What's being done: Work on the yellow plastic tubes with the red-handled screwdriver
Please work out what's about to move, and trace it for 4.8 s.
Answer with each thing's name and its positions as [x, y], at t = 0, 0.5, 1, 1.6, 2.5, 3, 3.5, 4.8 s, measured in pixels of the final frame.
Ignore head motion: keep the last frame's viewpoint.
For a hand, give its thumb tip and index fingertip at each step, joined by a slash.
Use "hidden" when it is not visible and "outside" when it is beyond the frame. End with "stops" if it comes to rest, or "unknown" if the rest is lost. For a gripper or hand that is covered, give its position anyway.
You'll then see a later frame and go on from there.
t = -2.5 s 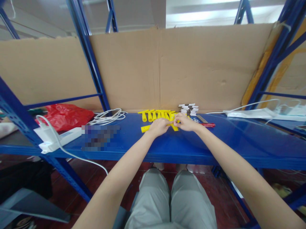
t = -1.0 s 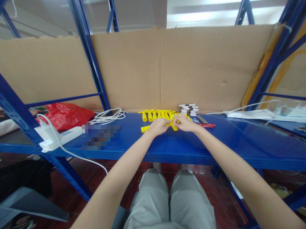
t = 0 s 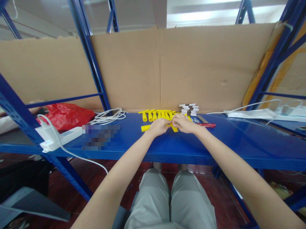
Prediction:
yellow plastic scraper with tube handle: [161, 126] [161, 126] [161, 125] [164, 125] [164, 131] stops
left hand: [169, 126]/[172, 123] [169, 125]/[173, 122] [169, 124]/[172, 120] [170, 125]/[177, 123] [174, 123]/[173, 114] [174, 126]/[174, 119] stops
right hand: [174, 124]/[174, 127] [174, 124]/[171, 116] [176, 121]/[173, 114] [177, 121]/[176, 114] [198, 121]/[197, 123] [196, 122]/[197, 120] [196, 122]/[197, 120] [174, 117]/[177, 120]

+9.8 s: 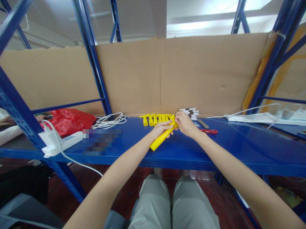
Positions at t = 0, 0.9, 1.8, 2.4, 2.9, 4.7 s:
yellow plastic scraper with tube handle: [164, 135] [166, 137] [163, 134] [163, 134] [163, 134] [159, 131]
left hand: [173, 127]/[175, 121] [176, 133]/[177, 125] [172, 129]/[174, 121] [172, 129]/[174, 122] [172, 130]/[174, 122] [166, 124]/[165, 116]
right hand: [176, 119]/[174, 122] [177, 123]/[174, 125] [179, 117]/[176, 120] [179, 117]/[176, 119] [177, 119]/[173, 120] [198, 131]/[199, 132]

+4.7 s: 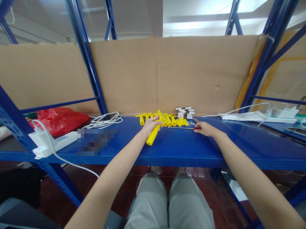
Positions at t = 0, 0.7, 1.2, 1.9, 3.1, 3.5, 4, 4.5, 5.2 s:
red-handled screwdriver: [196, 129] [196, 126] [196, 126] [195, 126] [194, 123] [193, 124] [193, 119] [194, 116] [192, 116]
left hand: [163, 123]/[161, 115] [164, 128]/[162, 120] [166, 128]/[163, 120] [167, 128]/[164, 120] [163, 127]/[162, 119] stops
right hand: [194, 129]/[194, 130] [194, 128]/[197, 128] [193, 129]/[195, 128] [193, 128]/[195, 128] [194, 125]/[194, 124] [194, 125]/[198, 122] [201, 117]/[203, 117] [200, 112]/[204, 111] [199, 113]/[205, 113]

